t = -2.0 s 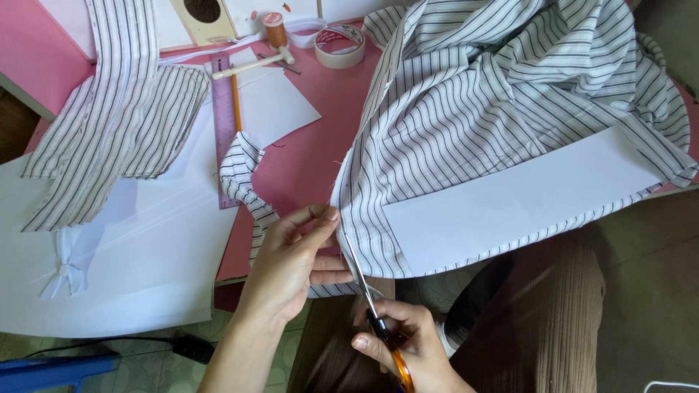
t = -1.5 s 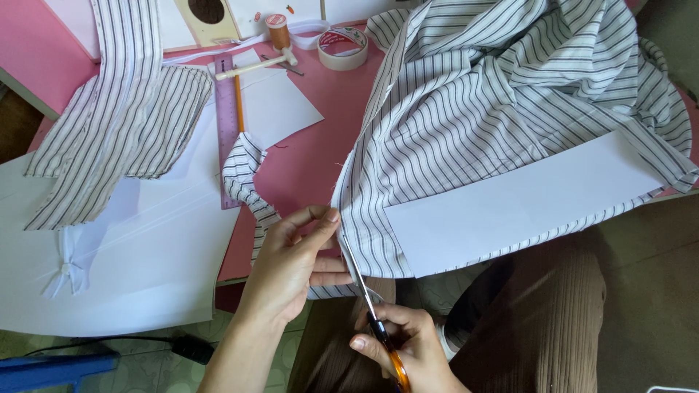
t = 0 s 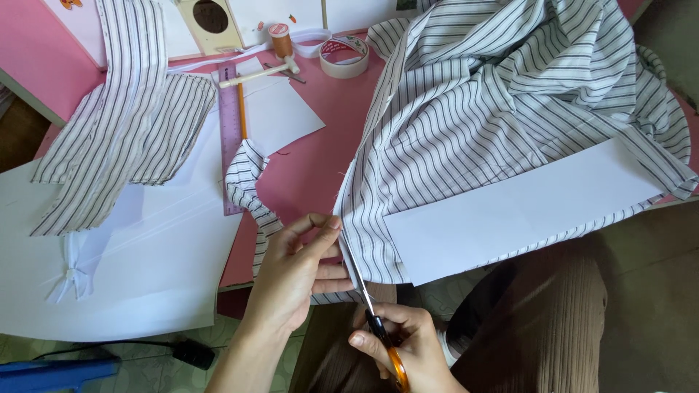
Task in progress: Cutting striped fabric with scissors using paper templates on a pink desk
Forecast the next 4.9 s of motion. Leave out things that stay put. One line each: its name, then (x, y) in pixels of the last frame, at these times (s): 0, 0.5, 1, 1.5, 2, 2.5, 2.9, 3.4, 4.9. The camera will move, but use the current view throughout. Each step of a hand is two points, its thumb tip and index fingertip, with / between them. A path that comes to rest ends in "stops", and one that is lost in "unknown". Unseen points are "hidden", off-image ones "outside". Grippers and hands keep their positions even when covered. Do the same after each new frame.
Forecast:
narrow striped fabric offcut strip: (256, 209) (257, 209) (256, 208) (258, 211) (262, 218) (264, 221) (264, 220) (265, 220) (258, 202)
left hand: (340, 221)/(341, 231) (341, 220)/(343, 233) (343, 220)/(343, 235) (335, 231)/(339, 243) (341, 248)/(343, 253) (348, 248)/(348, 261) (350, 251)/(350, 260) (348, 252)/(349, 261) (357, 217)/(357, 223)
right hand: (349, 335)/(356, 340) (347, 335)/(359, 342) (351, 337)/(360, 344) (349, 340)/(357, 349) (340, 337)/(346, 342) (342, 338)/(343, 337) (341, 342)/(345, 337) (341, 342)/(344, 338) (347, 339)/(347, 329)

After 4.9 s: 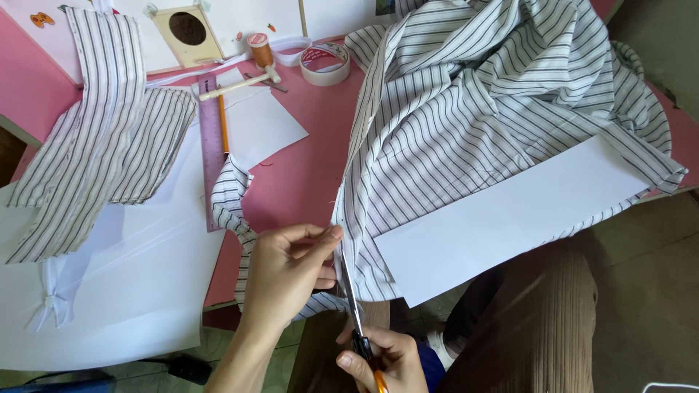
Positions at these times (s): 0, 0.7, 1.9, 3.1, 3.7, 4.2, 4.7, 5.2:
orange-handled scissors: (359, 336) (353, 339) (353, 340) (357, 327) (352, 322) (348, 314) stops
left hand: (339, 230)/(340, 236) (333, 234)/(334, 239) (327, 234)/(332, 231) (326, 251)/(327, 242) (325, 256)/(330, 255) (329, 262)/(330, 262) stops
right hand: (336, 356)/(336, 344) (325, 358)/(329, 342) (325, 362)/(331, 346) (334, 349)/(335, 342) (331, 341)/(327, 337) (327, 334)/(322, 316) (335, 334)/(326, 323) (328, 337)/(325, 326)

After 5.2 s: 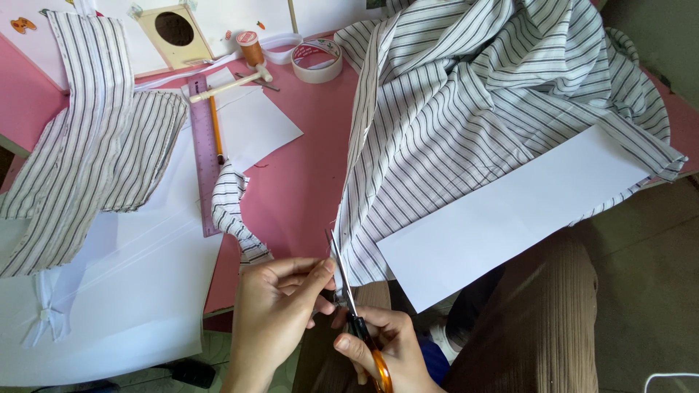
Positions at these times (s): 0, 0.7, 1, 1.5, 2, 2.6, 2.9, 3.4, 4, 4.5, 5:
large striped fabric garment: (486, 114) (487, 114) (488, 113) (490, 114) (492, 114) (493, 109) (493, 109) (492, 109) (496, 103) stops
narrow striped fabric offcut strip: (234, 223) (235, 225) (236, 224) (236, 223) (276, 302) stops
left hand: (333, 264)/(335, 268) (338, 268)/(340, 267) (340, 267)/(342, 267) (344, 268)/(345, 268) (345, 232)/(338, 244) (344, 224)/(341, 201) (350, 233)/(361, 227) (355, 243)/(361, 232) (313, 204)/(317, 197) (299, 244)/(304, 231) (227, 326)/(208, 346)

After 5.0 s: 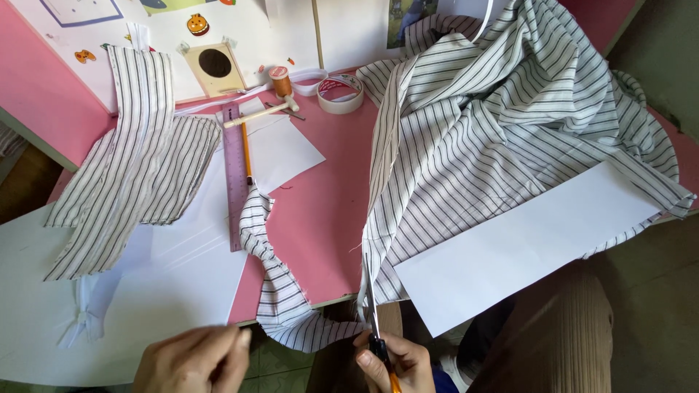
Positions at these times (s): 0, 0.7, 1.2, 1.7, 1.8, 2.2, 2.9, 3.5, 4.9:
orange-handled scissors: (376, 338) (379, 336) (370, 319) (312, 368) (315, 369) (435, 179) (448, 162) (401, 180) (327, 176)
large striped fabric garment: (505, 144) (505, 144) (494, 147) (492, 154) (490, 153) (484, 157) (489, 117) (489, 125) (487, 143)
left hand: (250, 339)/(231, 357) (359, 261)/(358, 272) (330, 267)/(334, 273) (294, 235)/(302, 232) (289, 225)/(295, 225) (276, 201)/(282, 195) (289, 168)/(283, 152) (285, 169)/(284, 176) (269, 171)/(275, 172)
right hand: (357, 353)/(354, 346) (362, 350)/(355, 340) (357, 325)/(341, 337) outside outside (428, 205)/(439, 165) (449, 174)/(427, 134) (390, 217)/(392, 170) (306, 184)/(333, 196)

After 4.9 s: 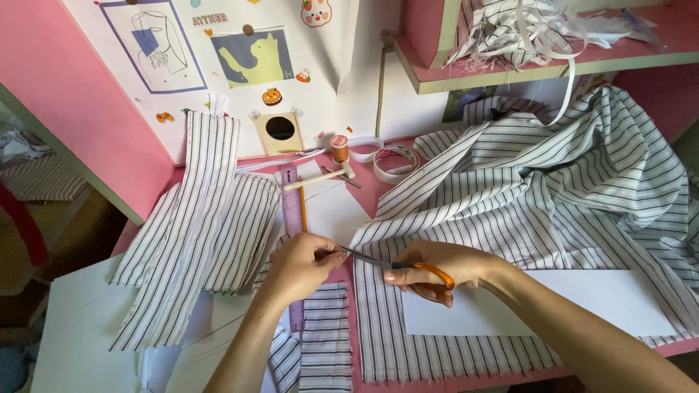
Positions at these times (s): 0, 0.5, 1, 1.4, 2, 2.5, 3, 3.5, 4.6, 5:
orange-handled scissors: (404, 272) (440, 195) (495, 203) (534, 186) (558, 160) (585, 136) (633, 154) (660, 230) (630, 226) (679, 216)
rectangular white paper template: (530, 305) (530, 305) (530, 305) (530, 305) (530, 305) (530, 305) (530, 305) (539, 312) (492, 329) (492, 330)
narrow striped fabric offcut strip: (317, 336) (317, 336) (298, 346) (272, 284) outside outside outside outside hidden hidden
left hand: (341, 255)/(344, 254) (312, 260)/(321, 265) (303, 360)/(296, 356) (267, 302)/(267, 297) outside outside (451, 234)/(453, 231) (434, 295)/(425, 283) (392, 315)/(390, 297) (393, 317)/(391, 298)
right hand: (384, 279)/(408, 292) (424, 205)/(430, 231) (462, 222)/(471, 232) (484, 210)/(485, 220) (491, 189)/(495, 197) (500, 184)/(507, 198) (542, 198)/(539, 171) (594, 254)/(592, 217) (608, 264)/(601, 213) (610, 284)/(586, 252)

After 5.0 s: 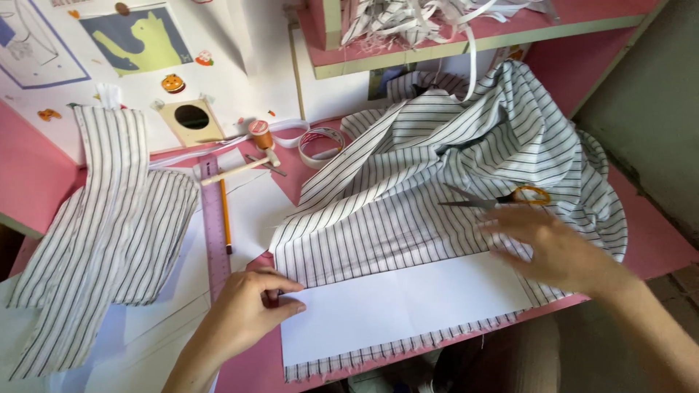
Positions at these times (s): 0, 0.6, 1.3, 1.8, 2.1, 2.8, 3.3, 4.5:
left hand: (304, 310)/(304, 292) (304, 310)/(303, 291) (339, 357)/(343, 358) (315, 328)/(334, 333) (295, 292)/(326, 287) (330, 270)/(315, 259) (332, 268)/(316, 262) (384, 295)/(389, 247)
right hand: (499, 257)/(481, 229) (503, 274)/(483, 251) (487, 351)/(467, 298) (500, 322)/(474, 298) (516, 274)/(489, 264) (468, 238)/(461, 227) (426, 293)/(414, 259) (410, 296)/(389, 258)

